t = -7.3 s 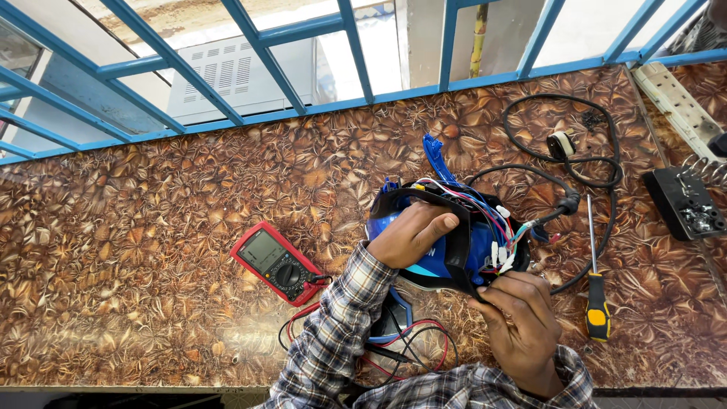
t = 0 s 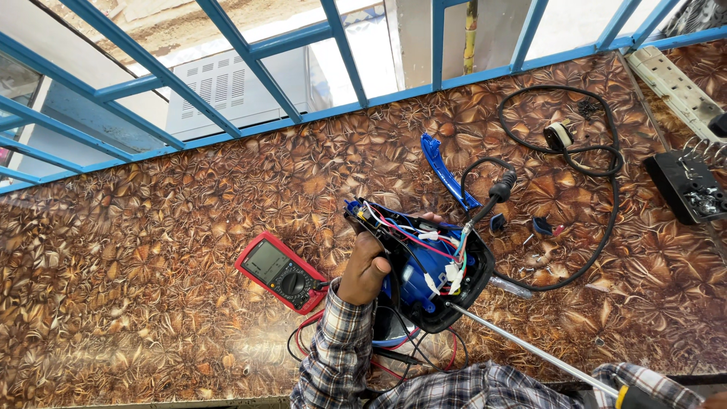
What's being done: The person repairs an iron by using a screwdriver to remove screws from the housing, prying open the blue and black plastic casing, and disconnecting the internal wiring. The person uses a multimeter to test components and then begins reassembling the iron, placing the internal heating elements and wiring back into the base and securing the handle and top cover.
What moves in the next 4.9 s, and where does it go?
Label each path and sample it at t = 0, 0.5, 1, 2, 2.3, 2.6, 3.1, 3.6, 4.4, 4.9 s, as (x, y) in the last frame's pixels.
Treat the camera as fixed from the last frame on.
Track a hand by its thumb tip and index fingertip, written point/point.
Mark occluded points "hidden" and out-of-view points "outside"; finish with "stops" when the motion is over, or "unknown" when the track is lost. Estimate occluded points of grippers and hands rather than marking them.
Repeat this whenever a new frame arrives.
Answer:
blue steam iron: (418, 261) (418, 256) (406, 242) (404, 239) stops
black plastic rear cover of the iron: (466, 293) (465, 285) (458, 268) (454, 265) stops
left hand: (379, 263)/(407, 242) (379, 255)/(397, 245) (402, 243)/(379, 249) (402, 240)/(383, 243) (404, 240)/(376, 248) (405, 242)/(374, 249) (405, 242)/(378, 248) (402, 243)/(376, 248) (399, 242)/(389, 240) (399, 240)/(372, 247)

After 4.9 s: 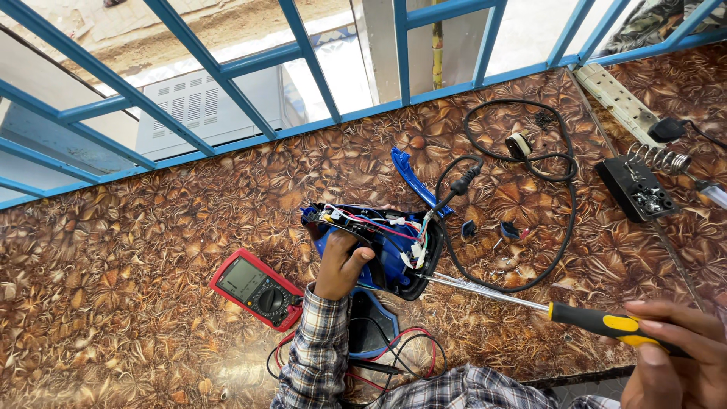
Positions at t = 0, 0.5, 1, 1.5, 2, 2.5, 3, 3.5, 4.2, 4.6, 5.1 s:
blue steam iron: (375, 248) (377, 250) (377, 251) (377, 252) (377, 256) (385, 263) (386, 260) stops
black and yellow screwdriver: (549, 309) (576, 311) (552, 294) (548, 293) (550, 298) (566, 307) (569, 317) (567, 308) stops
black plastic rear cover of the iron: (426, 270) (430, 274) (431, 274) (430, 275) (431, 279) (440, 288) (444, 290) (439, 286) stops
left hand: (372, 249)/(347, 258) (378, 253)/(356, 260) (375, 256)/(356, 261) (377, 258)/(356, 263) (382, 263)/(361, 267) (394, 275)/(407, 232) (389, 275)/(399, 235) (384, 269)/(364, 270) (384, 269)/(389, 244) stops
right hand: (663, 343)/(655, 327) (692, 346)/(708, 339) (668, 330)/(677, 329) (647, 305)/(630, 293) (627, 324)/(614, 289) (680, 310)/(645, 295) (662, 359)/(650, 323) (674, 349)/(652, 308) (679, 349)/(659, 314) (673, 351)/(681, 301) (678, 329)/(675, 306)

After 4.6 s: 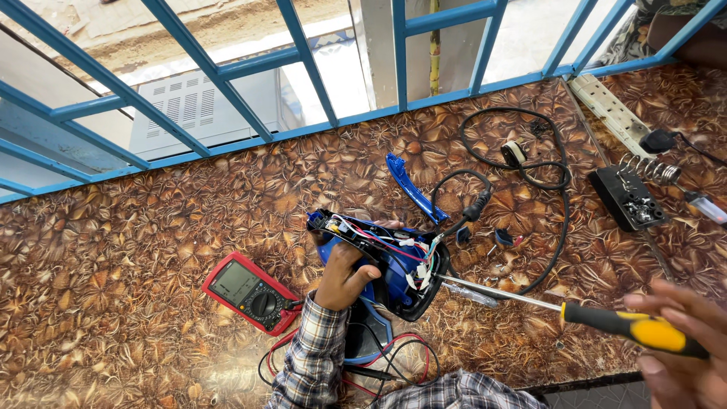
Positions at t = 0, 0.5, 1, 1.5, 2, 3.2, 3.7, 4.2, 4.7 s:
black and yellow screwdriver: (562, 310) (563, 312) (625, 287) (564, 266) (556, 267) stops
left hand: (378, 271)/(385, 245) (379, 270)/(385, 246) (379, 271)/(380, 255) (382, 270)/(356, 272) (389, 272)/(357, 273) (392, 273)/(382, 255) (391, 272)/(360, 272) (404, 275)/(379, 270) (410, 277)/(414, 240)
right hand: (663, 356)/(671, 307) (668, 334)/(665, 311) (703, 327)/(700, 319) (562, 303)/(573, 290) (458, 289)/(462, 278) (453, 290)/(455, 285) (478, 290)/(463, 280) (435, 312)/(438, 302) (457, 306)/(457, 303)

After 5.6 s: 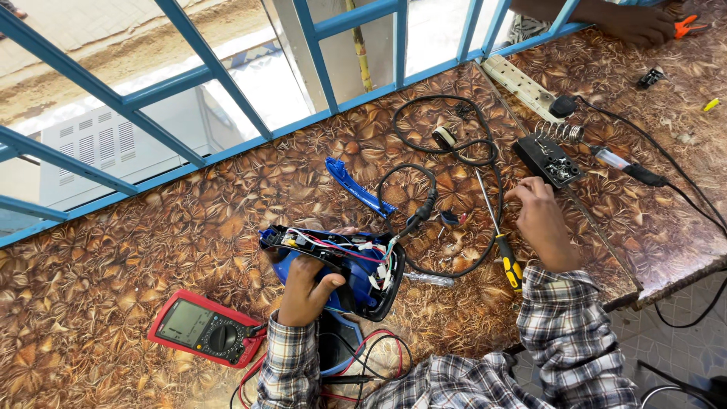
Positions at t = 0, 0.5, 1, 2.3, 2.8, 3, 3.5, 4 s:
black plastic rear cover of the iron: (389, 291) (386, 289) (376, 291) (385, 299) (409, 268) (406, 251) (405, 231) (421, 235)
left hand: (339, 280)/(328, 277) (333, 278)/(327, 272) (315, 272)/(309, 278) (338, 270)/(354, 237) (347, 267)/(331, 285) (347, 268)/(331, 286) (341, 266)/(330, 289) (357, 276)/(350, 283)
right hand: (524, 206)/(506, 201) (515, 208)/(506, 196) (360, 353)/(354, 317) (407, 311)/(396, 286) (425, 288)/(424, 262) (433, 259)/(432, 240) (437, 227)/(435, 213) (454, 231)/(451, 218)

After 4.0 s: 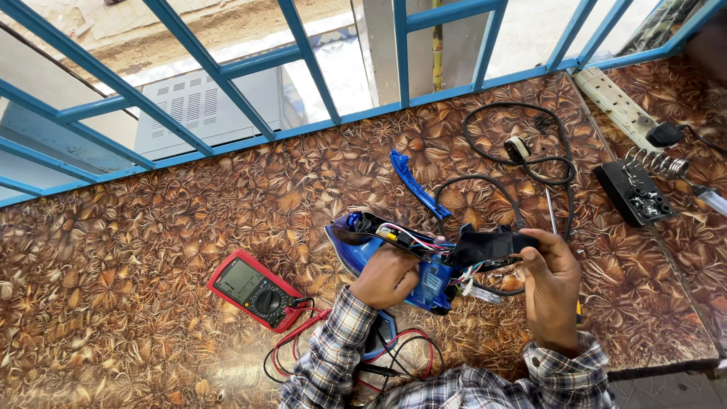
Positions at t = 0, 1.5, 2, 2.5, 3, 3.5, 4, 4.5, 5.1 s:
blue steam iron: (392, 259) (406, 250) (408, 250) (406, 252) (405, 254) (400, 254) (402, 249) stops
black plastic rear cover of the iron: (491, 245) (481, 308) (479, 304) (485, 288) (493, 272) (494, 263) (498, 250) (498, 247) (491, 275)
left hand: (417, 273)/(407, 279) (428, 271)/(427, 234) (428, 268)/(429, 233) (430, 269)/(430, 237) (429, 269)/(431, 241) (410, 277)/(419, 271) (412, 276)/(421, 259) (416, 283)/(431, 254) (427, 279)/(427, 253)
right hand: (530, 248)/(526, 234) (488, 338)/(488, 320) (475, 329)/(484, 316) (486, 293)/(486, 300) (493, 275)/(495, 275) (498, 253)/(500, 261) (501, 241)/(503, 252) (505, 236)/(504, 247) (486, 289)/(487, 274)

